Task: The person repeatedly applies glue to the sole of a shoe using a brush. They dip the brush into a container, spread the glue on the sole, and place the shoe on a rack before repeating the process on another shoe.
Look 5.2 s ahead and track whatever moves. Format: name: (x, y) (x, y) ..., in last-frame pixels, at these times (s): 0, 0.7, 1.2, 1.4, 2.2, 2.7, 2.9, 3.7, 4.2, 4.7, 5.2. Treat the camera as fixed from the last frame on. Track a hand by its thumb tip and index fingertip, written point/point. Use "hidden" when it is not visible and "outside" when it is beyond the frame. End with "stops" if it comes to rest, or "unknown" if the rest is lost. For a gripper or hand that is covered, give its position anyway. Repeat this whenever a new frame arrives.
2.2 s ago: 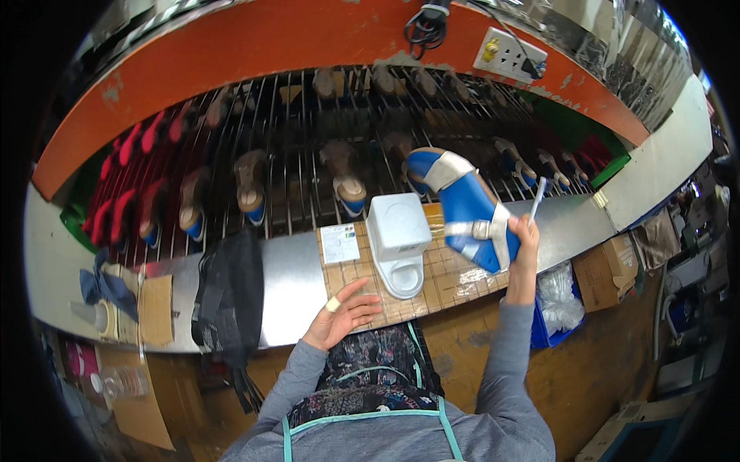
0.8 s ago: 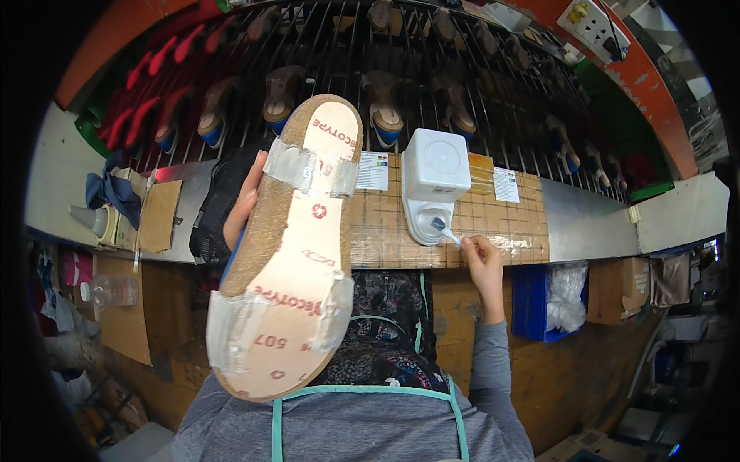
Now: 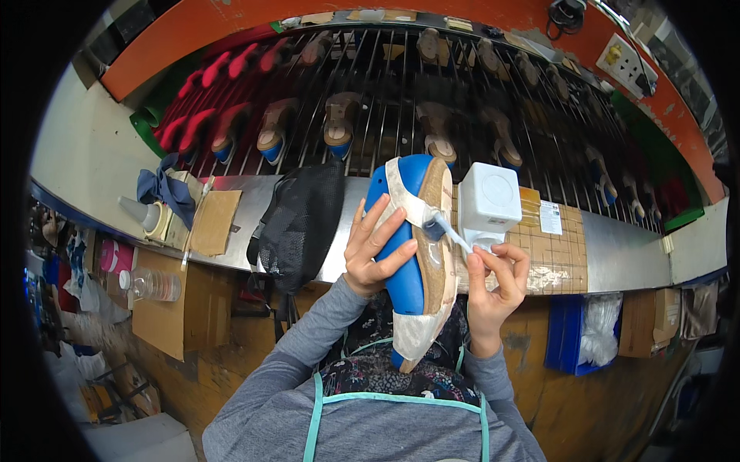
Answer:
white-strapped sandal on blue last: (414, 256) (416, 258) (413, 256) (408, 253) (406, 251) (398, 244) (393, 243) (396, 240) (386, 226) (389, 224) (392, 217)
white glue brush: (456, 237) (468, 208) (463, 224) (459, 230) (459, 231) (449, 237) (448, 253) (453, 285) (455, 290) (454, 251) (457, 287)
left hand: (418, 255)/(415, 243) (415, 257)/(420, 251) (411, 251)/(418, 243) (407, 243)/(413, 236) (404, 243)/(413, 242) (394, 238)/(404, 237) (392, 235)/(399, 232) (394, 229)/(391, 217) (387, 215)/(378, 198) (388, 214)/(382, 195) (390, 208)/(380, 176)
right hand: (469, 256)/(477, 247) (484, 226)/(493, 216) (487, 234)/(497, 222) (487, 235)/(493, 223) (484, 247)/(492, 234) (475, 247)/(478, 230) (470, 259)/(472, 244) (467, 283)/(472, 271) (464, 304)/(464, 290) (468, 268)/(473, 256) (465, 299)/(469, 284)

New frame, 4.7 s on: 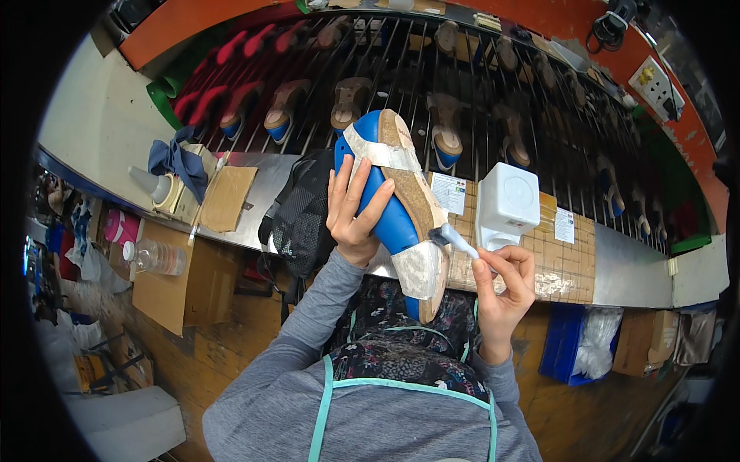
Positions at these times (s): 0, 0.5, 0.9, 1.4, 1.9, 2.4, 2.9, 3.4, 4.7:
white-strapped sandal on blue last: (399, 210) (403, 204) (408, 205) (409, 199) (440, 215) (445, 231) (441, 261) (424, 258) (428, 250)
white glue brush: (461, 244) (461, 280) (470, 268) (472, 259) (487, 246) (482, 235) (480, 248) (487, 263) (481, 261)
left hand: (399, 200)/(395, 181) (401, 195)/(394, 162) (404, 197)/(401, 161) (397, 195)/(398, 161) (425, 230)/(423, 184) (438, 299)/(441, 241) (430, 321)/(454, 280) (408, 321)/(442, 278) (405, 212)/(437, 219)
right hand: (474, 262)/(480, 250) (467, 292)/(473, 278) (478, 283)/(484, 270) (481, 272)/(488, 260) (493, 258)/(501, 245) (490, 247)/(496, 233) (490, 254)/(495, 241) (497, 267)/(500, 258) (493, 275)/(501, 264)

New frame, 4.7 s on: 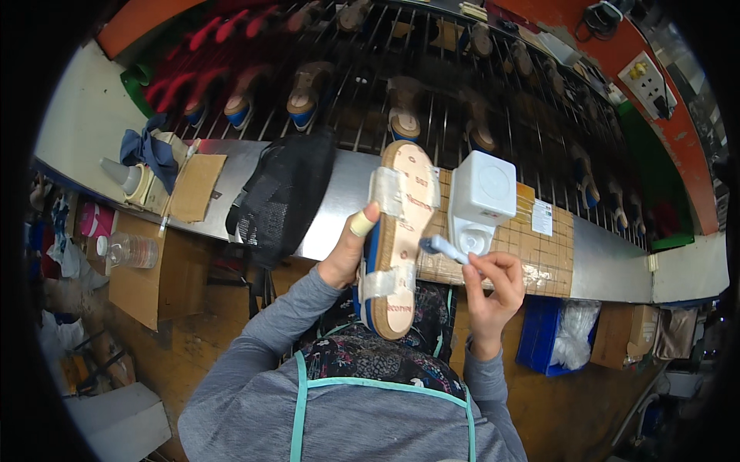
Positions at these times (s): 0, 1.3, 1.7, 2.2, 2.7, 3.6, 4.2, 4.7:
white-strapped sandal on blue last: (395, 240) (380, 239) (390, 235) (388, 243) (375, 236) (369, 231) (366, 215) (370, 227)
white glue brush: (451, 252) (423, 223) (442, 193) (446, 202) (416, 244) (405, 234) (405, 260) (417, 222)
left hand: (370, 200)/(406, 207) (367, 207)/(392, 212) (381, 205)/(403, 213) (376, 201)/(403, 211) (347, 192)/(383, 194) (352, 202)/(375, 201) (347, 177)/(371, 177) (351, 187)/(378, 183)
right hand: (463, 267)/(472, 256) (445, 235)/(448, 221) (459, 212)/(466, 199) (459, 218)/(467, 204) (431, 258)/(434, 248) (423, 252)/(429, 237) (425, 271)/(430, 260) (433, 238)/(436, 228)

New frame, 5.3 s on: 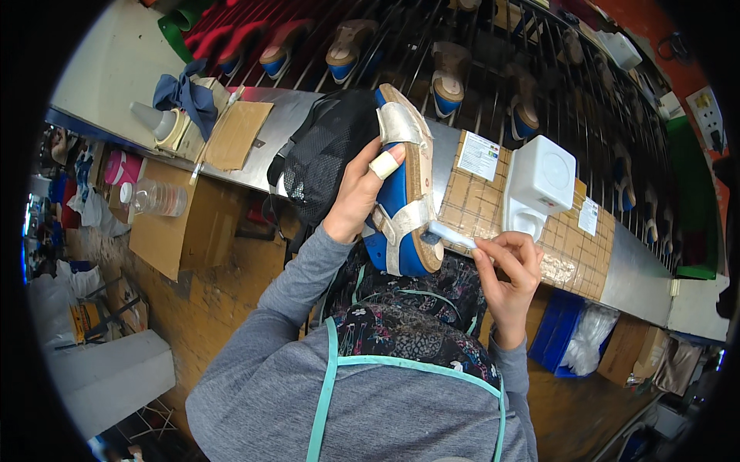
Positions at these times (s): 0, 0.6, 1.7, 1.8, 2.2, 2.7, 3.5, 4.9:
white-strapped sandal on blue last: (404, 185) (407, 194) (404, 239) (411, 215) (420, 181) (414, 173) (597, 162) (571, 131)
white glue brush: (456, 238) (461, 242) (439, 231) (442, 213) (447, 186) (474, 187) (605, 225) (602, 183)
left hand: (400, 149)/(402, 138) (405, 138)/(419, 148) (412, 189)/(457, 216) (400, 155)/(453, 177) (389, 133)/(428, 133) (382, 127)/(420, 140) (421, 173)/(463, 191) (417, 173)/(454, 182)
right hand: (473, 255)/(480, 243) (476, 256)/(481, 241) (468, 240)/(474, 225) (471, 235)/(478, 221) (480, 215)/(487, 202) (501, 213)/(497, 214) (613, 210)/(611, 209) (603, 187)/(606, 183)

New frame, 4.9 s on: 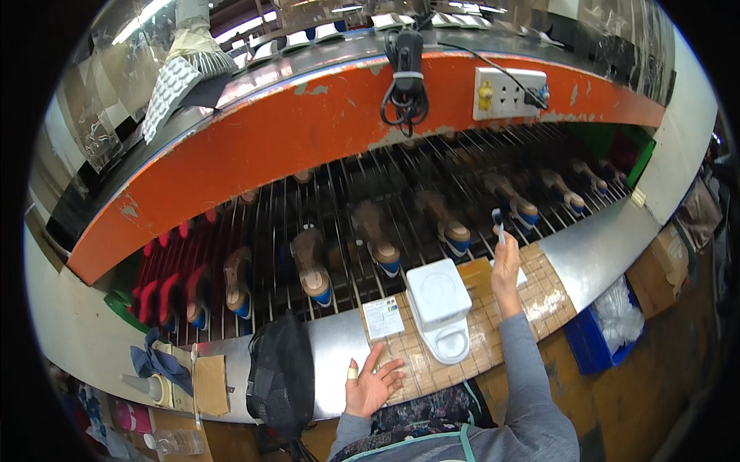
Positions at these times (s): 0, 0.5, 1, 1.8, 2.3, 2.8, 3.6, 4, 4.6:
white glue brush: (501, 229) (475, 336) (471, 347) (484, 350) stops
right hand: (494, 244)/(497, 234) (490, 346)/(491, 343) (484, 367)/(484, 367) outside unknown

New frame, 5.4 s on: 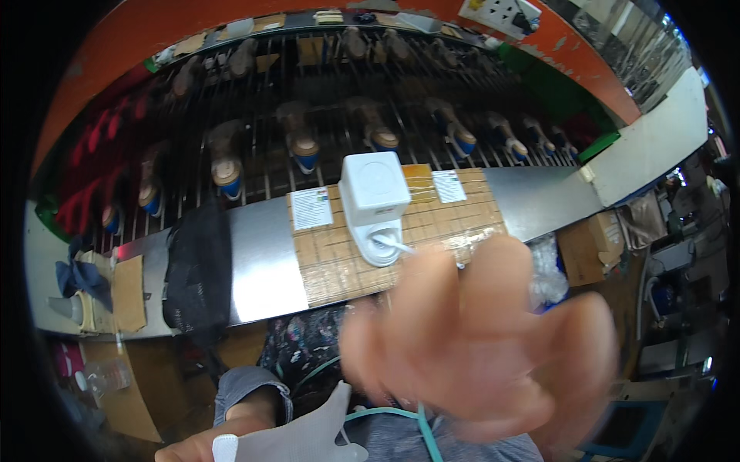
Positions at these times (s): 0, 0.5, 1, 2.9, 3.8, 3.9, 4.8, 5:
white-strapped sandal on blue last: (452, 127) (452, 127) (452, 127) (452, 127) (452, 127) (450, 130) (321, 318) (273, 326)
right hand: (424, 435)/(427, 443) (444, 424)/(452, 395) (348, 438)/(265, 383) unknown

